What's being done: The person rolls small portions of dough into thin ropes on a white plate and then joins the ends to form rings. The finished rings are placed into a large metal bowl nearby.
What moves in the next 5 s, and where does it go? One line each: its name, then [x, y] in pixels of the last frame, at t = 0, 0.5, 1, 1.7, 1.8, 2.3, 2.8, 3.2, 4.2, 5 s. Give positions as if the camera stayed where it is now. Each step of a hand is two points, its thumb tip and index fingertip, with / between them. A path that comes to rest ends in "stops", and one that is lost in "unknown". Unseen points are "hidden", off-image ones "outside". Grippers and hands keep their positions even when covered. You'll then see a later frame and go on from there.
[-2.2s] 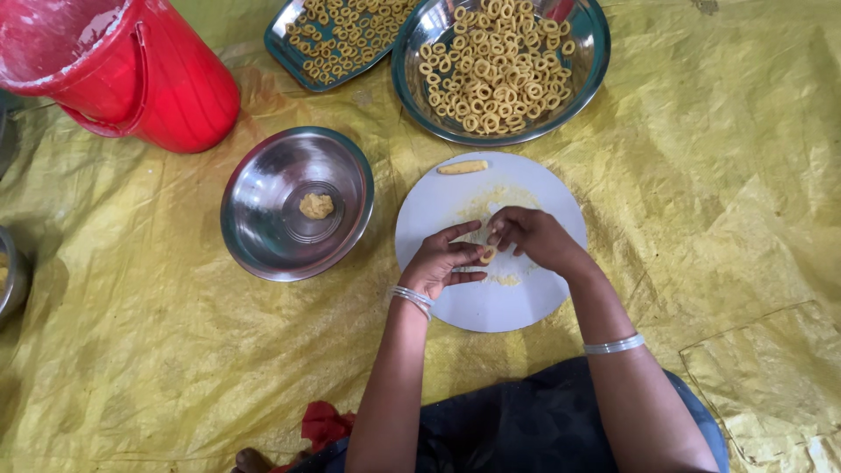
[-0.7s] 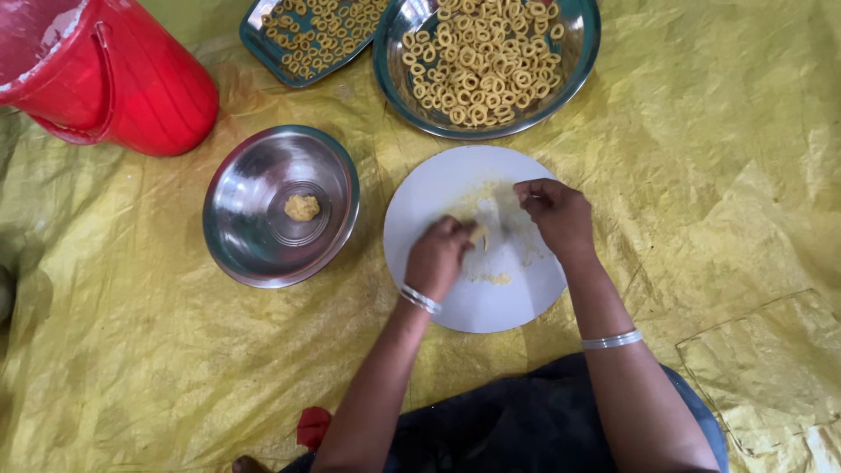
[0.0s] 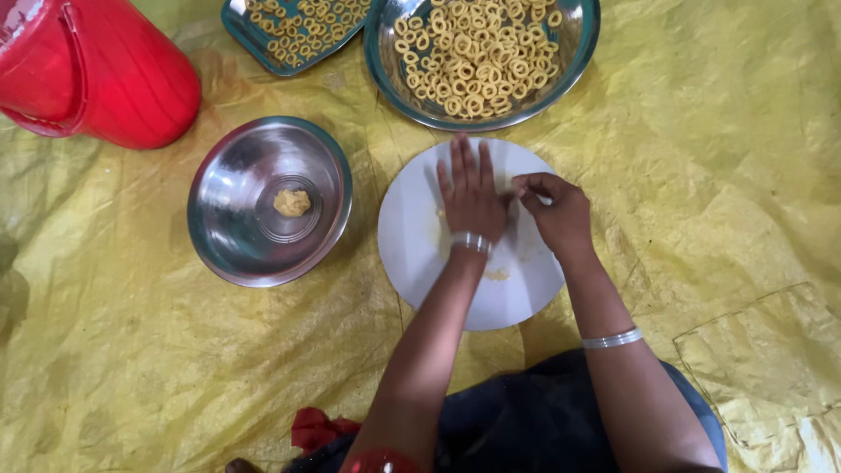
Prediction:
yellow dough rope: [469, 251] [466, 264] [456, 218] [454, 222] [461, 242] [466, 210] [462, 248] [457, 219] [460, 254] [465, 273]
left hand: [516, 193]/[477, 143] [526, 308]/[489, 252] [531, 221]/[502, 165] [524, 219]/[493, 168] [521, 259]/[498, 201] [497, 172]/[468, 120] [513, 245]/[471, 202] [523, 216]/[505, 165] [506, 276]/[476, 217] [506, 314]/[489, 254]
right hand: [521, 193]/[520, 183] [548, 183]/[557, 160] [550, 185]/[565, 160] [547, 188]/[564, 163] [544, 188]/[561, 163] [545, 190]/[562, 165] [541, 192]/[559, 166] [545, 189]/[563, 165] [550, 188]/[569, 166] [539, 194]/[558, 165]

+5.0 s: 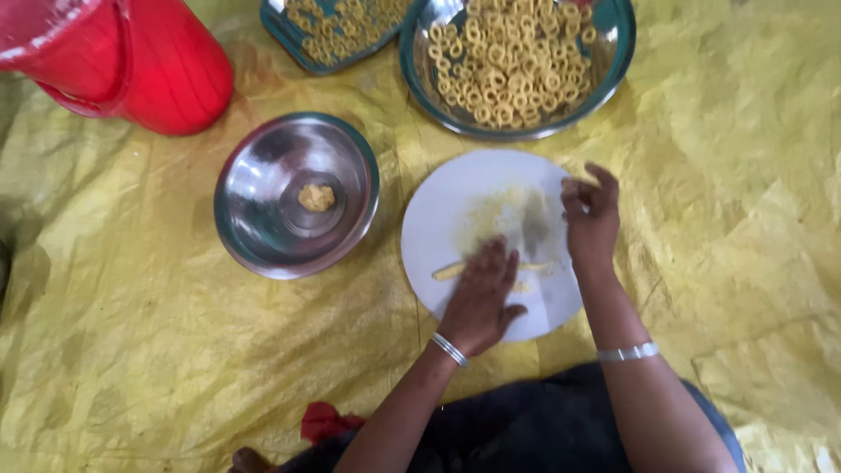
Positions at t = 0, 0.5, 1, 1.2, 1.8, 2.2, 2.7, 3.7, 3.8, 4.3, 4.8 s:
yellow dough rope: [489, 265] [480, 246] [470, 234] [474, 226] [424, 217] [425, 224] stops
short dough strip shaped into a ring: hidden hidden hidden hidden hidden hidden [536, 270] [527, 262] [528, 254] [532, 212] [540, 213]
left hand: [528, 308]/[513, 248] [482, 242]/[481, 228] [482, 239]/[484, 220] [462, 228]/[473, 214] [451, 218]/[453, 194] [453, 217]/[453, 191] [453, 217]/[452, 189] [459, 218]/[453, 190] [454, 216]/[452, 191] stops
right hand: [569, 189]/[590, 161] [497, 191]/[542, 148] [496, 212]/[534, 162] [507, 157]/[553, 111] [500, 168]/[544, 123] [488, 241]/[512, 191] [469, 286]/[482, 225] [472, 282]/[475, 226] [480, 283]/[490, 226] [515, 223]/[556, 170] [522, 218]/[564, 170]

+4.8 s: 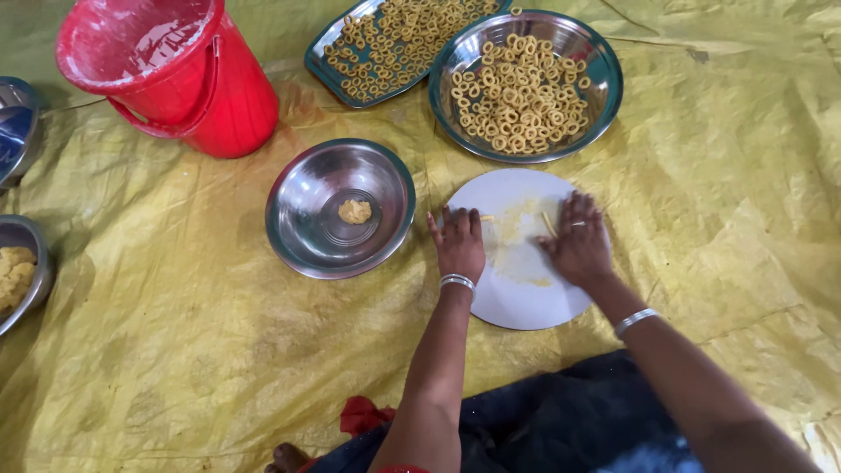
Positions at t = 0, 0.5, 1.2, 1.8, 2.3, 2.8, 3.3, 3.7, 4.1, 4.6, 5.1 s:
short dough strip shaped into a ring: [549, 226] [542, 229] [535, 237] [527, 226] [522, 222] [522, 234] [525, 247] [513, 253] [522, 164] hidden hidden
left hand: [470, 233]/[470, 211] [471, 234]/[472, 211] [473, 254]/[483, 226] [512, 224]/[512, 220] [511, 221]/[510, 212] [519, 221]/[503, 200] [521, 238]/[504, 211] [510, 243]/[500, 221] [518, 161]/[506, 153] [520, 245]/[524, 255] [505, 223]/[505, 219]
right hand: [534, 230]/[568, 190] [551, 225]/[569, 189] [532, 222]/[535, 220] [548, 219]/[540, 216] [533, 227]/[533, 217] [532, 229]/[533, 221] [532, 229]/[519, 225] [533, 237]/[524, 235] [531, 235]/[524, 240] [535, 230]/[536, 219] [540, 221]/[538, 211]

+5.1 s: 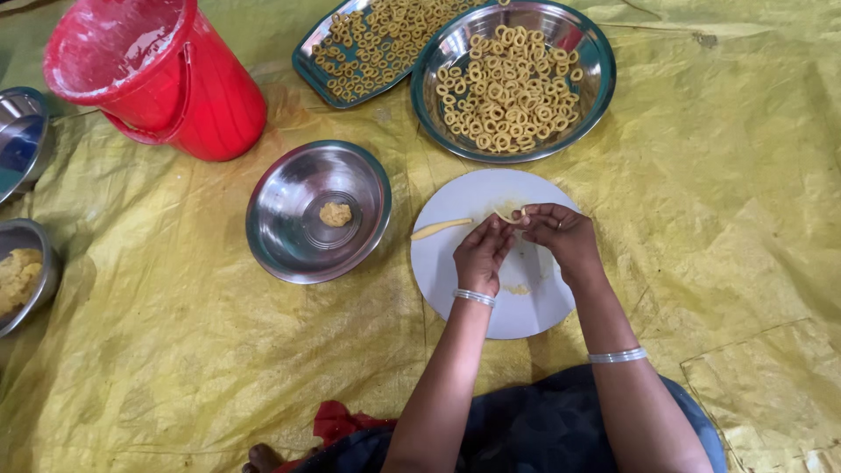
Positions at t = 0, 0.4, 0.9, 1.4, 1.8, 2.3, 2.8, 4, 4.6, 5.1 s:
yellow dough rope: [440, 226] [440, 226] [440, 226] [440, 226] [440, 226] [448, 226] [455, 225] [465, 245] [460, 235] hidden
short dough strip shaped into a ring: [510, 218] [509, 221] [511, 235] [509, 243] [507, 246] [504, 208] hidden hidden hidden hidden
left hand: [496, 225]/[498, 219] [500, 219]/[503, 218] [505, 232]/[503, 216] [502, 241]/[503, 216] [499, 240]/[499, 219] [496, 196]/[495, 177] [454, 203]/[453, 190] [536, 255]/[498, 211] [529, 222]/[490, 182] [499, 221]/[467, 183]
right hand: [529, 224]/[528, 212] [522, 225]/[523, 215] [516, 229]/[517, 211] [514, 236]/[512, 222] [514, 243]/[512, 232] [555, 232]/[543, 216] [519, 245]/[512, 232] [567, 224]/[568, 206] [554, 227]/[554, 212] [552, 227]/[551, 212]

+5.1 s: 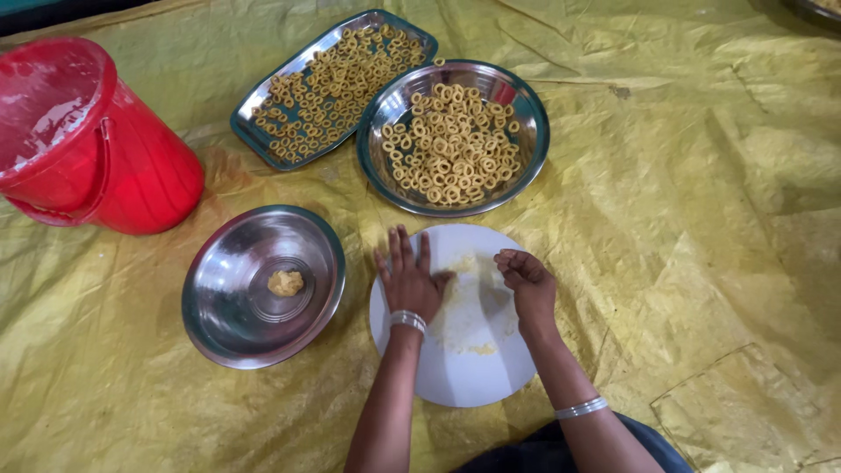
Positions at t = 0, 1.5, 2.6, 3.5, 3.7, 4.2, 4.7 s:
yellow dough rope: hidden hidden [461, 307] [459, 304] [456, 268] [449, 314] [456, 330]
left hand: [456, 269]/[421, 233] [471, 273]/[445, 228] [479, 342]/[444, 289] [470, 304]/[437, 266] [467, 238]/[431, 204] [520, 300]/[482, 255] [540, 346]/[515, 292]
right hand: [507, 271]/[504, 256] [502, 276]/[499, 259] [510, 268]/[509, 252] [507, 272]/[507, 258] [511, 269]/[512, 254] [537, 260]/[541, 242] [545, 257]/[551, 239]

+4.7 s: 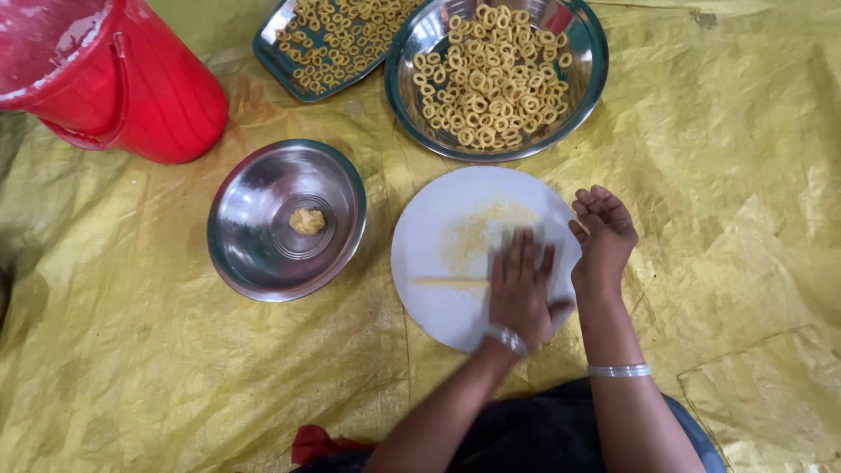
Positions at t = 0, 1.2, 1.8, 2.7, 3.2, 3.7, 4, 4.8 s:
yellow dough rope: [480, 282] [472, 239] [476, 249] [474, 223] [481, 238] [483, 266] [483, 228] [487, 235]
left hand: [569, 307]/[547, 247] [556, 191]/[524, 141] [539, 212]/[506, 155] [514, 199]/[473, 154] [509, 251]/[471, 200] [525, 302]/[477, 246] [547, 194]/[505, 146] [576, 190]/[549, 143]
right hand: [586, 211]/[596, 192] [591, 214]/[613, 189] [586, 212]/[610, 189] [584, 217]/[610, 196] [577, 220]/[603, 198] [578, 222]/[601, 199] [583, 221]/[607, 197] [607, 220]/[638, 201]

